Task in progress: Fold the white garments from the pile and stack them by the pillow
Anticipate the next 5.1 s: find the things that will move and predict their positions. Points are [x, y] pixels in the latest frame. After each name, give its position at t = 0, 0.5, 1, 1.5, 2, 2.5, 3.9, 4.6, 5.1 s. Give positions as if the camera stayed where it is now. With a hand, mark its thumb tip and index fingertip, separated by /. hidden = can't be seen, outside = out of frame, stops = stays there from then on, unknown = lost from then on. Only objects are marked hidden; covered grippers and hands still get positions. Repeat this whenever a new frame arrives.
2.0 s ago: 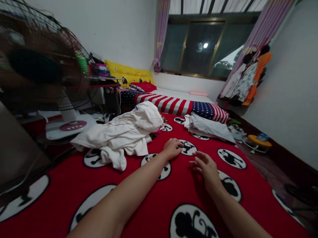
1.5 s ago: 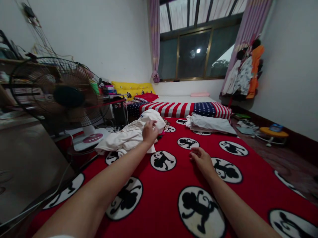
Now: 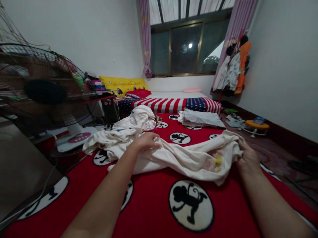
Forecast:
white T-shirt: [184, 159] [168, 145] [166, 149] [167, 151] [176, 145] [184, 141] [189, 144] [193, 145] [189, 145]
left hand: [160, 146]/[160, 140] [143, 117]/[142, 117] [139, 123]/[138, 119] [179, 143]/[180, 137] unknown
right hand: [232, 138]/[233, 136] [216, 142]/[220, 136] [198, 150]/[202, 143] [192, 141]/[187, 137] unknown

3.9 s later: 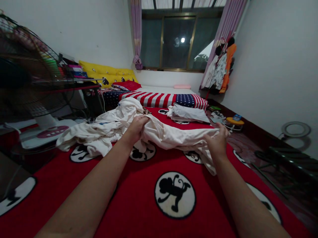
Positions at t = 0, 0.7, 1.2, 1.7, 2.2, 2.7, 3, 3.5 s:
white T-shirt: [176, 138] [181, 138] [177, 138] [176, 142] [177, 142] [173, 133] [171, 153] [173, 152]
left hand: [152, 118]/[152, 120] [157, 153]/[159, 131] [146, 129]/[153, 128] [145, 121]/[140, 116] [166, 155]/[164, 140] [132, 114]/[136, 115] [150, 121]/[149, 123] [152, 140]/[157, 138]
right hand: [205, 133]/[211, 123] [199, 134]/[200, 137] [198, 131]/[193, 132] [197, 131]/[207, 123] [191, 149]/[194, 139] [221, 130]/[219, 134] [202, 132]/[202, 135] [198, 137]/[196, 134]

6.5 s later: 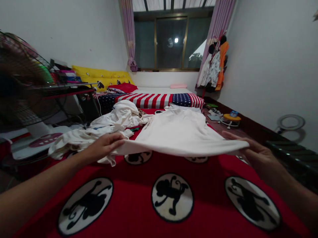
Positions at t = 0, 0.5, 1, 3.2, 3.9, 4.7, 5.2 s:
white T-shirt: [179, 132] [178, 168] [181, 173] [180, 161] [176, 161] [166, 159] [164, 158]
left hand: [127, 144]/[124, 148] [118, 187]/[117, 191] [158, 142]/[162, 141] [163, 133]/[162, 128] [163, 133]/[162, 128] [138, 122]/[138, 118] [139, 113]/[138, 117]
right hand: [236, 147]/[230, 144] [241, 170]/[240, 183] unknown

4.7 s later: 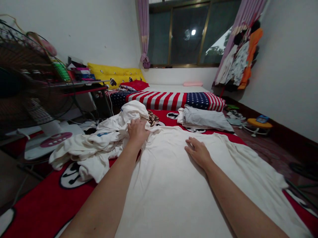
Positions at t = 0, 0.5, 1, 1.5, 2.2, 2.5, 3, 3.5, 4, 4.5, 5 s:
white T-shirt: [181, 185] [180, 187] [186, 188] [184, 188] [186, 190] [185, 190] [187, 191] [190, 192] [191, 191] [193, 189] [189, 182]
left hand: [147, 129]/[147, 124] [150, 118]/[147, 123] [171, 119]/[174, 112] [179, 166]/[181, 149] [181, 142]/[179, 139] [177, 154]/[178, 150] [177, 157]/[177, 146] [178, 155]/[178, 146] [178, 153]/[178, 147] [165, 140]/[167, 138] [165, 140]/[167, 138]

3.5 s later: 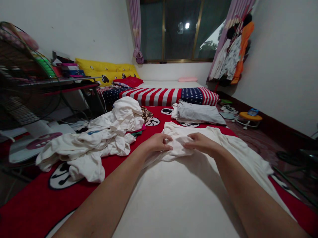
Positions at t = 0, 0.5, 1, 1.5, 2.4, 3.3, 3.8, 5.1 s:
white T-shirt: [184, 184] [185, 183] [187, 181] [182, 174] [184, 173] [185, 192] [178, 205] [203, 183]
left hand: [172, 149]/[172, 141] [172, 147]/[172, 142] [159, 136]/[161, 133] [160, 136]/[161, 133] [158, 136]/[160, 135] [124, 184]/[121, 177] [108, 203]/[96, 210] [178, 165]/[184, 165]
right hand: [183, 147]/[187, 147] [194, 136]/[194, 137] [195, 132]/[195, 133] [167, 125]/[170, 126] [168, 121]/[170, 124] [187, 154]/[202, 170] [178, 142]/[176, 143] [195, 142]/[195, 137]

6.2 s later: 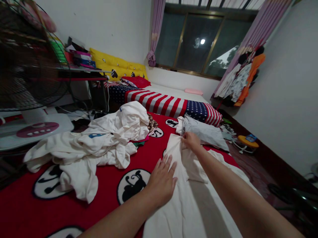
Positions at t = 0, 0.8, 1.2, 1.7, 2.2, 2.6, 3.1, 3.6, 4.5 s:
white T-shirt: [196, 192] [199, 204] [199, 209] [199, 206] [200, 203] [199, 216] [199, 216] [207, 225] outside
right hand: [182, 139]/[182, 139] [203, 159]/[206, 160] [200, 169]/[206, 173] [204, 164]/[208, 165] [214, 161]/[214, 158] [185, 169]/[186, 155] [224, 173]/[220, 169] [256, 186]/[257, 191] outside

